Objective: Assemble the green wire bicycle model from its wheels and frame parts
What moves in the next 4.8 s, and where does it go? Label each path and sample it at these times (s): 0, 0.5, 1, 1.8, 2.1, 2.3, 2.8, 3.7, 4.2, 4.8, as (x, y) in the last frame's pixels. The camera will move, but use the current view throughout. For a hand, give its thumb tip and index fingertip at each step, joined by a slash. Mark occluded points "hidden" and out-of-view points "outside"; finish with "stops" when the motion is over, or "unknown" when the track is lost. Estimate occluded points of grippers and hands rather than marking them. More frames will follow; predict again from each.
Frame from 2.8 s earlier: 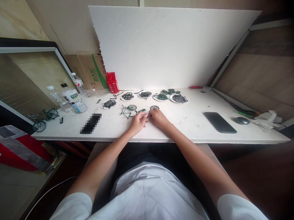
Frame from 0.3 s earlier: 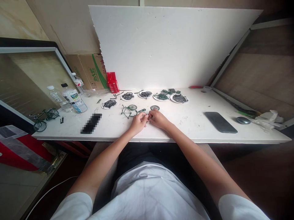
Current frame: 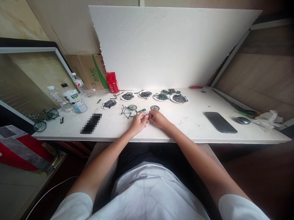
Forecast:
thin silver screwdriver: hidden (148, 120) (148, 114) hidden hidden hidden hidden (149, 121) hidden hidden
left hand: (149, 116)/(148, 117) (148, 115)/(146, 116) (144, 111)/(142, 114) (143, 111)/(140, 114) (144, 113)/(141, 115) (143, 113)/(141, 115) (144, 112)/(141, 115) stops
right hand: (150, 118)/(151, 119) (150, 117)/(151, 118) (151, 111)/(148, 113) (149, 121)/(145, 122) (150, 120)/(145, 121) (151, 120)/(146, 120) (151, 120)/(147, 120) (151, 119)/(147, 120) (150, 114)/(148, 115) (150, 111)/(150, 113)

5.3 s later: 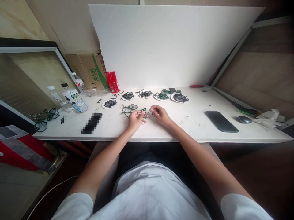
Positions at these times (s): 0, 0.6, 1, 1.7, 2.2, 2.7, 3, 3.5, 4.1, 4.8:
small green wire bicycle part: (147, 115) (147, 115) (147, 116) (147, 115) (147, 116) (147, 116) (147, 116) (146, 115) (143, 118) (142, 119)
right hand: (150, 109)/(151, 111) (149, 111)/(150, 113) (150, 111)/(150, 113) (150, 110)/(151, 112) (150, 111)/(150, 113) (150, 111)/(150, 112) (151, 112)/(151, 112) (149, 112)/(150, 114) (146, 125)/(143, 125) (145, 127)/(141, 127)

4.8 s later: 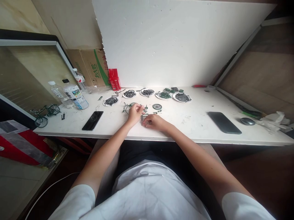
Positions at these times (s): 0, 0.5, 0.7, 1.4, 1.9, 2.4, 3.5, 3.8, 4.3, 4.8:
small green wire bicycle part: (144, 117) (144, 118) (144, 117) (144, 117) (144, 118) (147, 114) (150, 115) stops
left hand: (145, 106)/(141, 108) (144, 108)/(141, 110) (144, 108)/(141, 110) (144, 108)/(140, 110) (144, 108)/(140, 110) (148, 110)/(145, 111) (150, 114)/(150, 114) stops
right hand: (146, 125)/(143, 126) (147, 124)/(143, 124) (147, 123)/(143, 121) (146, 123)/(144, 122) (146, 122)/(145, 122) (151, 112)/(153, 114) (150, 111)/(150, 111) stops

